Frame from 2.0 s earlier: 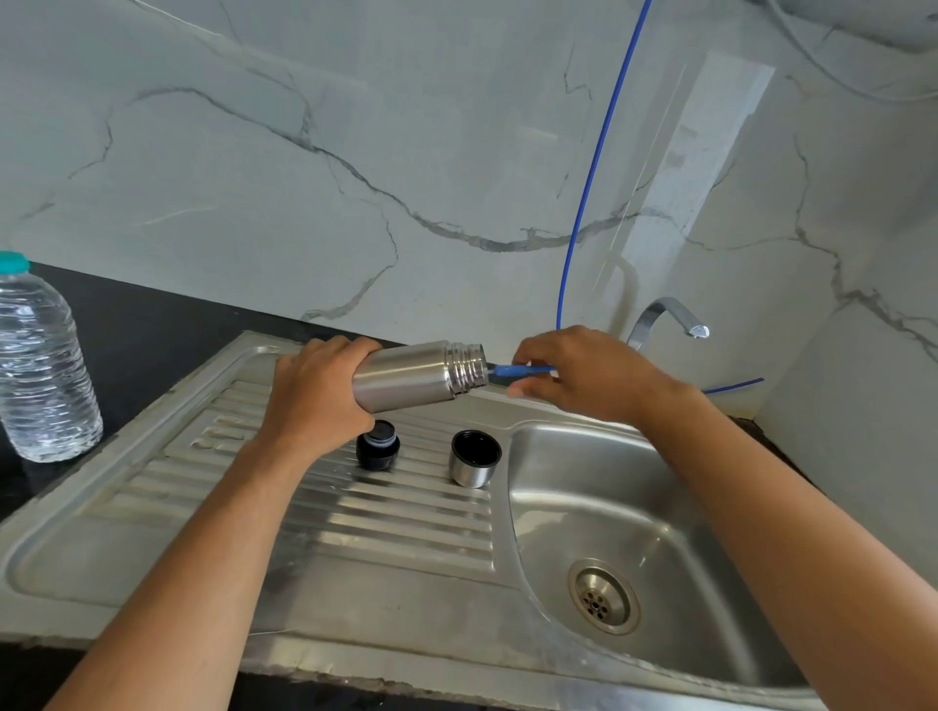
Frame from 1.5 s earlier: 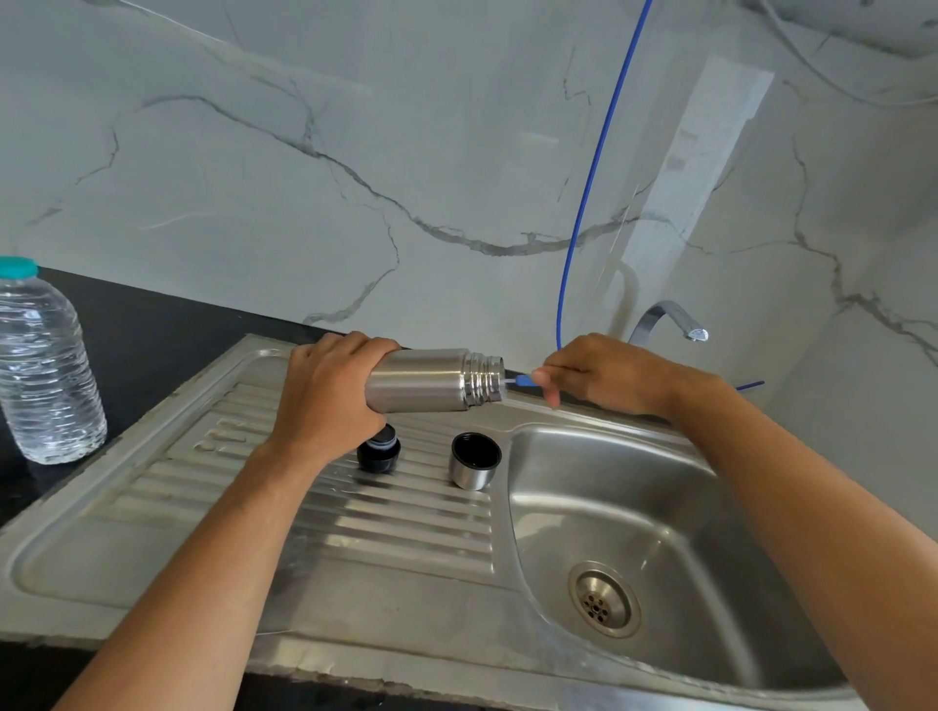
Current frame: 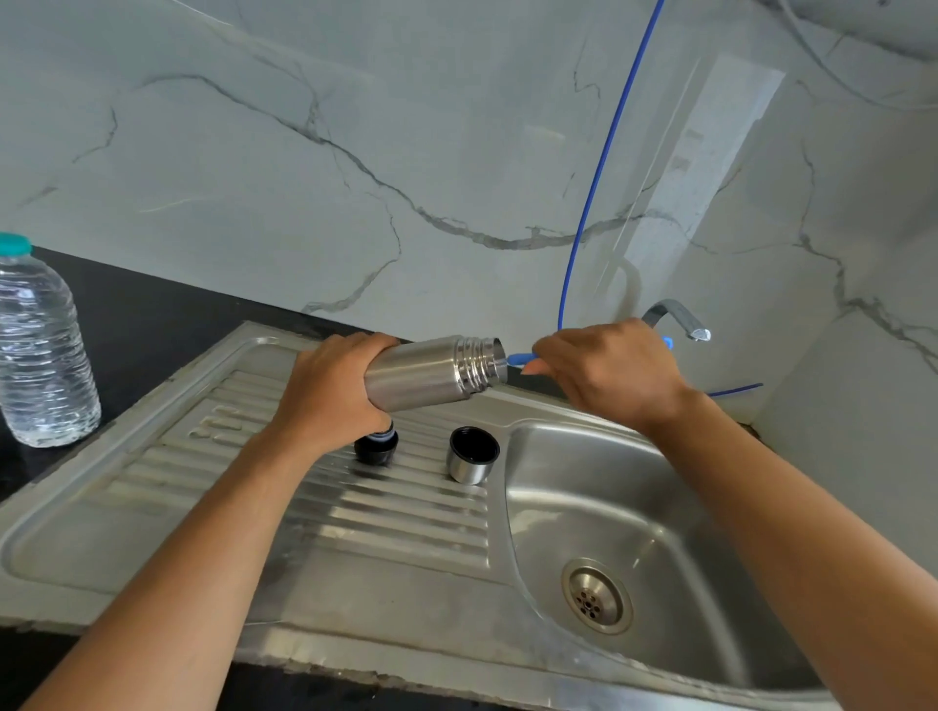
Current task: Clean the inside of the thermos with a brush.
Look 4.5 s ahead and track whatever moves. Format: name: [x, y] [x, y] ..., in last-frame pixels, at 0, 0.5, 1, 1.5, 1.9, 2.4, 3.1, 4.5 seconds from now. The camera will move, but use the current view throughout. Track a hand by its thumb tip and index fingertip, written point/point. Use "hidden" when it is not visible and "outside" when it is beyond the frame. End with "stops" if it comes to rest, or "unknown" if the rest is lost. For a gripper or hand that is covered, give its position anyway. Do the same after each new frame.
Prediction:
stainless steel thermos: [409, 375] [405, 374] [394, 370] [399, 379] [396, 371] [400, 376] [382, 363] [406, 380]
blue and white bottle brush: [513, 361] [514, 384] [510, 363] [510, 382] [507, 375] [509, 382] [498, 365] [520, 382]
left hand: [381, 422]/[399, 353] [361, 402]/[386, 340] [363, 408]/[379, 341] [365, 408]/[389, 346] [358, 401]/[382, 337] [365, 402]/[391, 342] [344, 392]/[367, 331] [375, 413]/[403, 349]
right hand: [532, 361]/[565, 371] [532, 368]/[553, 408] [565, 346]/[592, 368] [554, 373]/[580, 395] [526, 377]/[560, 388] [525, 376]/[550, 405] [560, 363]/[596, 381] [532, 376]/[566, 391]

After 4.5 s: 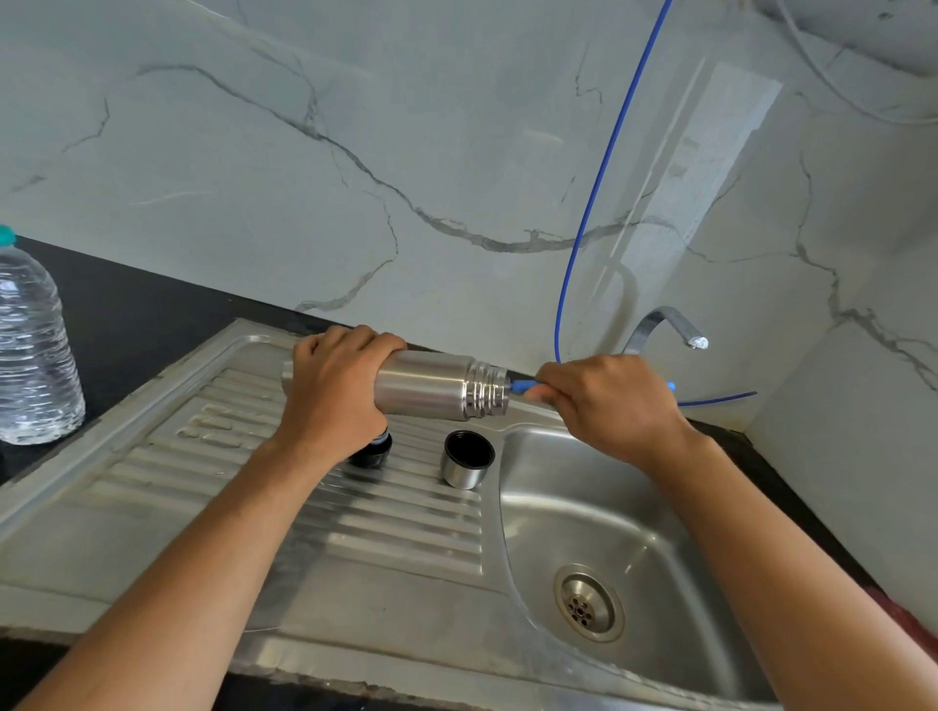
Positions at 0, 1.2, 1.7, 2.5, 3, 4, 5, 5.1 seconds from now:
stainless steel thermos: [402, 383] [391, 373] [362, 362] [352, 367] [349, 370] [348, 367] [336, 348] [335, 342]
blue and white bottle brush: [517, 387] [503, 391] [512, 361] [553, 349] [546, 335] [567, 344] [546, 367] [529, 371]
left hand: [369, 415]/[399, 350] [349, 399]/[382, 338] [320, 398]/[341, 332] [326, 405]/[335, 342] [325, 407]/[330, 343] [327, 401]/[332, 338] [325, 392]/[310, 330] [326, 388]/[310, 325]
right hand: [530, 381]/[563, 397] [545, 386]/[570, 427] [561, 353]/[595, 374] [593, 338]/[631, 363] [583, 327]/[593, 329] [595, 324]/[624, 359] [582, 370]/[580, 400] [561, 380]/[559, 403]

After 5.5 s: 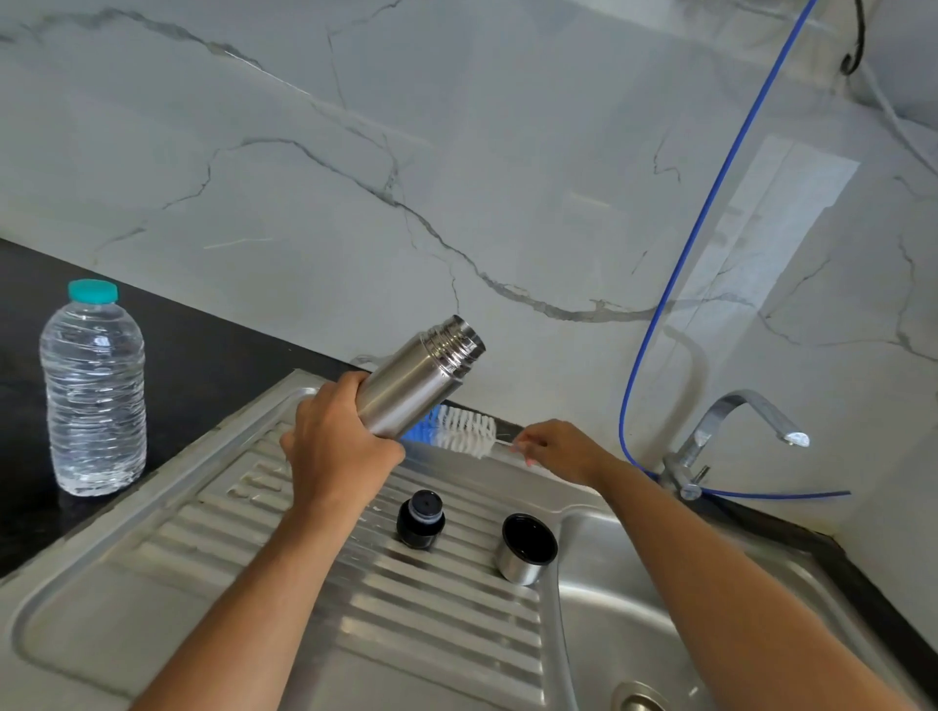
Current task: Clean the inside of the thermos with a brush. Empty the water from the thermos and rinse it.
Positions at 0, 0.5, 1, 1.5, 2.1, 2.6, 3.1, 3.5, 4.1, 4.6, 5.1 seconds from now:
stainless steel thermos: [390, 399] [394, 395] [402, 397] [465, 402] [739, 563] [679, 606] [711, 600] [725, 590] [710, 584] [691, 586] [699, 600]
blue and white bottle brush: [481, 435] [449, 434] [456, 439] stops
left hand: [396, 449]/[375, 387] [400, 451]/[378, 391] [407, 454]/[383, 394] [491, 453]/[451, 395] [696, 654]/[662, 552] outside outside outside outside outside outside
right hand: [517, 446]/[518, 460] [483, 451]/[487, 454] [490, 456]/[498, 452] [477, 409]/[485, 382] [708, 561]/[750, 524] [657, 638]/[659, 558] [687, 653]/[657, 574] [693, 634]/[667, 567] [682, 633]/[645, 570] [669, 637]/[629, 572] [662, 623]/[666, 550]

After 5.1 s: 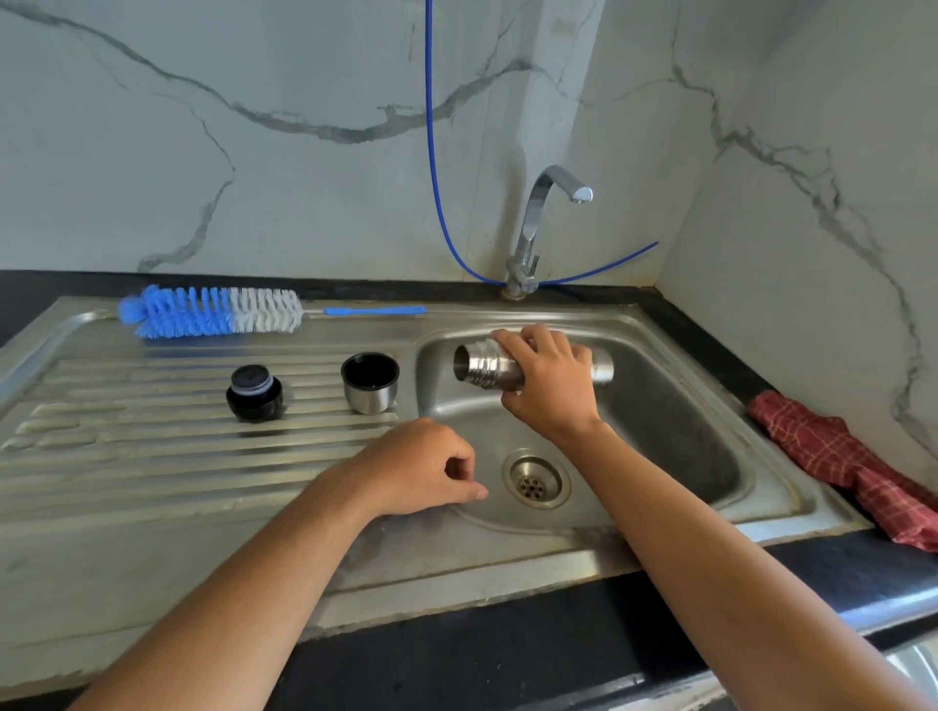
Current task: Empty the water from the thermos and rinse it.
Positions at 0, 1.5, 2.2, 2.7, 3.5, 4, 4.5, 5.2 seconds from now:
chrome faucet lever: [533, 268] [513, 283] [511, 284] [511, 283] [512, 283] [532, 267] stops
left hand: [487, 493]/[459, 494] [507, 281]/[506, 271] [506, 283]/[502, 272] [504, 285]/[502, 275] [501, 284]/[503, 278] [526, 253]/[526, 258] [509, 262]/[517, 250] [488, 459]/[475, 462]
right hand: [510, 394]/[501, 336] [515, 348]/[539, 331] [516, 350]/[541, 329] [516, 350]/[540, 329] [517, 350]/[542, 328] [519, 349]/[543, 329] [521, 356]/[549, 336] [512, 355]/[542, 335]

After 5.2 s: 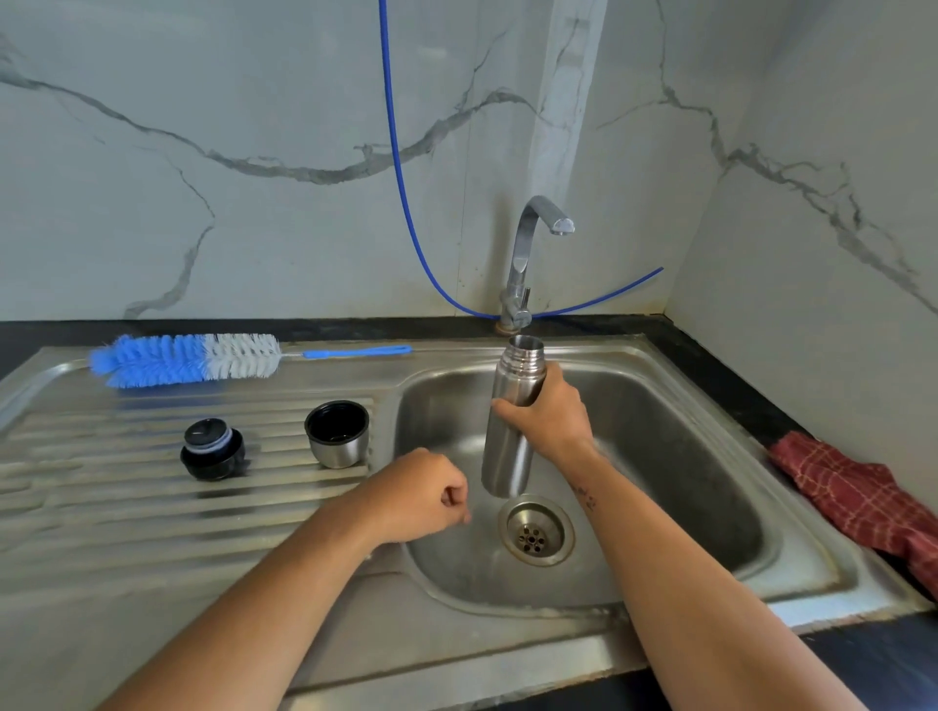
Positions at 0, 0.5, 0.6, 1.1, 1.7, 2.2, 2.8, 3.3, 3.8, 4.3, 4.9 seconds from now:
stainless steel thermos: [513, 416] [516, 415] [516, 402] [527, 376] [567, 374] [549, 378] [552, 386] [541, 386] [538, 383] [508, 394] [512, 405]
chrome faucet lever: [525, 302] [525, 302] [525, 302] [525, 302] [525, 302] [525, 302] [525, 302] [522, 301] [500, 320] stops
left hand: [468, 519]/[453, 523] [448, 582]/[422, 565] [447, 581]/[419, 564] [444, 583]/[418, 564] [445, 580]/[425, 566] [446, 578]/[426, 565] [509, 359]/[509, 359] [529, 292]/[528, 297] [505, 317]/[492, 319] [527, 338]/[524, 361] [529, 335]/[503, 359]
right hand: [497, 400]/[531, 376] [499, 398]/[532, 372] [496, 396]/[530, 370] [516, 408]/[525, 351] [552, 430]/[512, 384] [531, 428]/[495, 388] [541, 369]/[571, 343] [534, 363]/[559, 348] [541, 353]/[566, 346] [531, 347]/[533, 354] [533, 366]/[508, 409]

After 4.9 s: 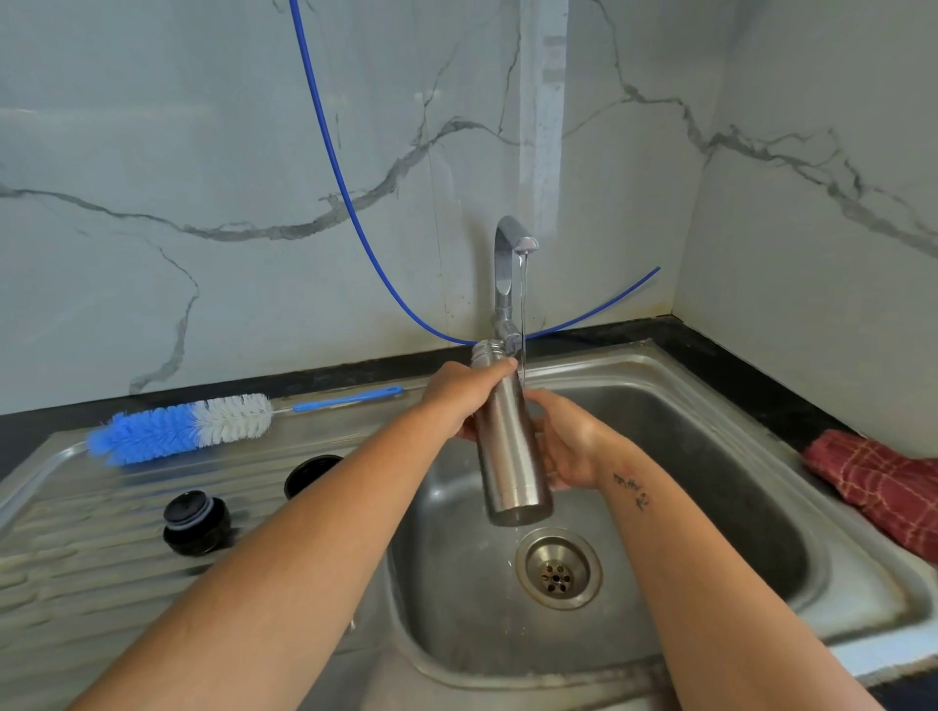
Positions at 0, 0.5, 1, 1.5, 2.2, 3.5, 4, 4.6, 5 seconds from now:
stainless steel thermos: [507, 437] [519, 387] [542, 374] [522, 363] [514, 381] [521, 380] [516, 384] [513, 387] [502, 381]
left hand: [515, 361]/[493, 388] [486, 362]/[476, 382] [473, 391]/[486, 409] [447, 381]/[455, 390] [439, 378]/[445, 382] [431, 387]/[447, 394] [430, 385]/[446, 392] [422, 384]/[440, 388] [428, 377]/[431, 380]
right hand: [522, 393]/[505, 440] [576, 366]/[581, 387] [592, 322]/[604, 323] [565, 323]/[595, 300] [472, 357]/[475, 370] [571, 335]/[577, 335] [536, 347]/[555, 368] [457, 368]/[468, 387] [560, 343]/[559, 356]

